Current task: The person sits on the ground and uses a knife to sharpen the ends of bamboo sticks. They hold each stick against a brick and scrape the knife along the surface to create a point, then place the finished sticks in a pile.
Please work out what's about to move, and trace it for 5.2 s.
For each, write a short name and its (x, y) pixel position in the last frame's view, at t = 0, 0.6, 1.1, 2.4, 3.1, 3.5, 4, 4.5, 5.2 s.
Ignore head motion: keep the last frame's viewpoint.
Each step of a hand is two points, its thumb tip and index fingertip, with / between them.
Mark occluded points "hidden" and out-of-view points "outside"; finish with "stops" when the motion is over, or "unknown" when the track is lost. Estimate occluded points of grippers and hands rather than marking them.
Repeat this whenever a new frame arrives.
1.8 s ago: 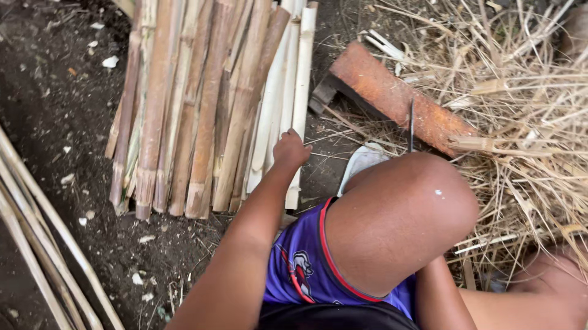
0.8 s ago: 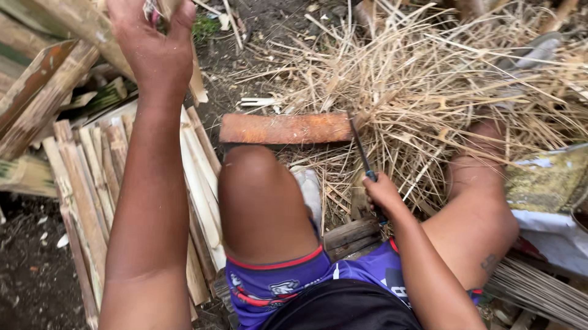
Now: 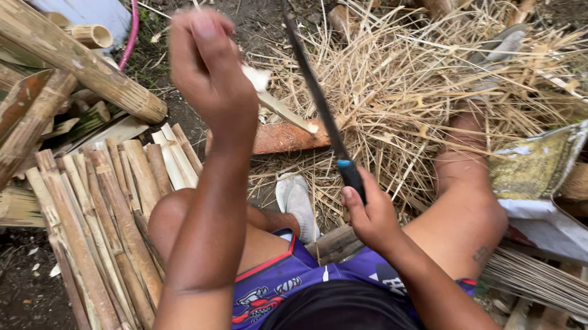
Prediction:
long knife with black and blue handle: (326, 115) (316, 128) (292, 124) (233, 161) (296, 144) (311, 144) (240, 125) (280, 126) (277, 125)
bamboo slat with dark brown skin: (262, 93) (286, 111) (292, 117) (224, 134) (220, 153) (209, 132) (215, 95) (211, 95) (222, 70)
left hand: (208, 25)/(222, 36) (246, 80)/(264, 96) (248, 94)/(263, 109) (113, 137)/(122, 153) (86, 173)/(101, 182) (89, 128)/(118, 138) (116, 77)/(154, 83) (105, 77)/(151, 91) (167, 66)/(178, 65)
right hand: (347, 192)/(349, 173) (331, 187)/(340, 175) (314, 180)/(323, 169) (290, 177)/(295, 168) (303, 167)/(309, 161) (319, 168)/(327, 168) (287, 176)/(291, 162) (298, 176)/(304, 170) (299, 180)/(304, 177)

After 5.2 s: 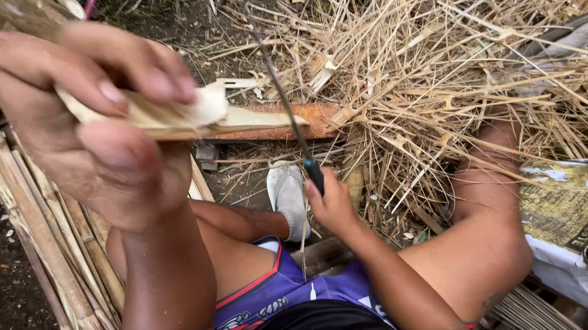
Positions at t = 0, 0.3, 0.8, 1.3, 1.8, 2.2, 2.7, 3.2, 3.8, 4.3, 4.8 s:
long knife with black and blue handle: (289, 115) (304, 110) (286, 154) (316, 133) (315, 107) (325, 115) (300, 117) (266, 141) (299, 112) (297, 117) (310, 123)
bamboo slat with dark brown skin: (207, 117) (236, 131) (235, 114) (189, 94) (293, 164) (264, 54) (195, 112) (205, 132) (196, 115) (195, 118) (190, 84)
left hand: (84, 143)/(126, 104) (163, 182)/(138, 114) (150, 133)/(125, 96) (42, 27)/(67, 30) (290, 114)/(308, 112) (273, 65)/(278, 57) (148, 80)/(162, 68) (85, 137)/(137, 132) (89, 106)/(145, 110) (102, 85)/(127, 86) (80, 42)/(138, 45)
right hand: (310, 186)/(316, 181) (313, 169)/(319, 168) (298, 199)/(305, 183) (321, 171)/(329, 170) (329, 165)/(337, 155) (336, 161)/(339, 164) (318, 181)/(323, 166) (294, 189)/(301, 171) (303, 160)/(312, 154) (309, 163)/(319, 159) (324, 166)/(333, 162)

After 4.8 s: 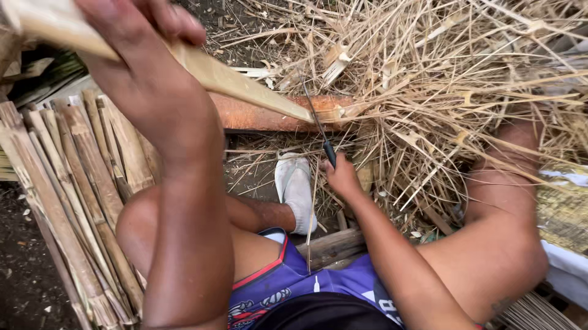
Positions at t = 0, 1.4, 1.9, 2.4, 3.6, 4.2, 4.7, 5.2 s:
long knife with black and blue handle: (316, 119) (338, 120) (319, 128) (316, 109) (310, 114) (294, 103) (290, 111) (295, 116)
bamboo slat with dark brown skin: (207, 72) hidden (226, 128) hidden (105, 172) (147, 210) stops
right hand: (328, 163)/(336, 159) (341, 155)/(351, 158) (323, 157)/(334, 155) (319, 153)/(328, 154) (329, 157)/(337, 162) (329, 164)/(332, 163) (330, 165)/(324, 167) (338, 166)/(330, 167)

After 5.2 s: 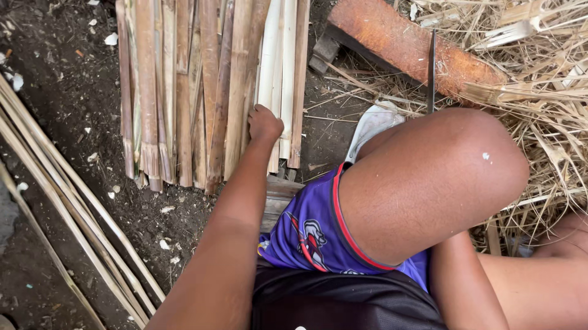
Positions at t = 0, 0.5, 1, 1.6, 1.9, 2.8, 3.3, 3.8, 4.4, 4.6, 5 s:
long knife with black and blue handle: (431, 81) (429, 86) (426, 87) (429, 92) (432, 89) (432, 89) (509, 149) (558, 154) outside (576, 185) outside
bamboo slat with tan skin: (300, 78) (300, 78) (300, 78) (300, 78) (300, 78) (301, 66) outside hidden hidden hidden hidden
pale bamboo slat: (277, 73) (277, 73) (282, 64) (298, 38) outside (412, 18) stops
pale bamboo slat: (288, 73) (288, 73) (292, 57) (335, 26) outside hidden hidden hidden hidden hidden hidden
left hand: (276, 119)/(256, 107) (288, 120)/(266, 104) (299, 120)/(275, 108) (313, 108)/(288, 94) (381, 42)/(360, 11) (293, 110)/(282, 92) outside unknown
right hand: (439, 161)/(424, 156) (438, 167)/(424, 162) (438, 166)/(424, 160) (439, 170)/(427, 161) (440, 174)/(429, 165) (442, 175)/(433, 165) (482, 184)/(485, 187) (504, 195)/(499, 196) (525, 223)/(525, 216) (513, 241)/(507, 230) (574, 302)/outside

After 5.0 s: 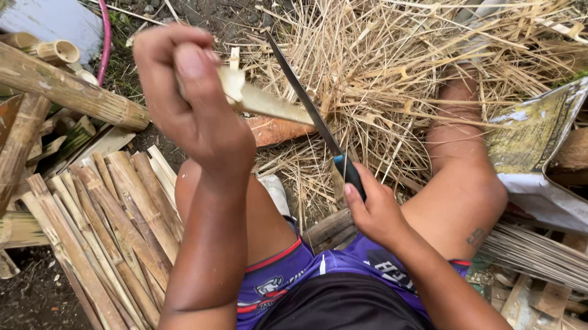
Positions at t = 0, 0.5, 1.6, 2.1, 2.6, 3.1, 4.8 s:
long knife with black and blue handle: (314, 115) (287, 104) (269, 105) (248, 91) (251, 98) (288, 111) (300, 133)
bamboo slat with tan skin: (253, 97) (278, 94) (238, 85) (213, 50) (191, 32) (188, 51) (198, 104)
left hand: (189, 55)/(209, 53) (214, 107)/(234, 111) (142, 53)/(174, 74) (130, 18)/(158, 31) outside (104, 35)/(112, 32) (104, 118)/(131, 100)
right hand: (347, 186)/(348, 162) (333, 201)/(339, 175) (301, 168)/(307, 160) (290, 156)/(298, 143) (285, 143)/(292, 138) (294, 141)/(303, 141) (310, 166)/(320, 163)

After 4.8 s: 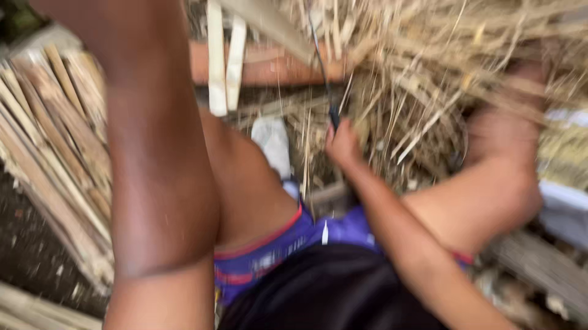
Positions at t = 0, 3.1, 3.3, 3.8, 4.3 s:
long knife with black and blue handle: (324, 78) (354, 49) (414, 28) (428, 33) (291, 33)
bamboo slat with tan skin: (262, 18) outside (314, 153) outside outside
left hand: (67, 5)/outside outside (304, 56)/(318, 57) outside outside
right hand: (328, 121)/(339, 119) (362, 97)/(372, 98) (417, 74)/(428, 76) (412, 122)/(424, 109) (330, 130)/(337, 102)

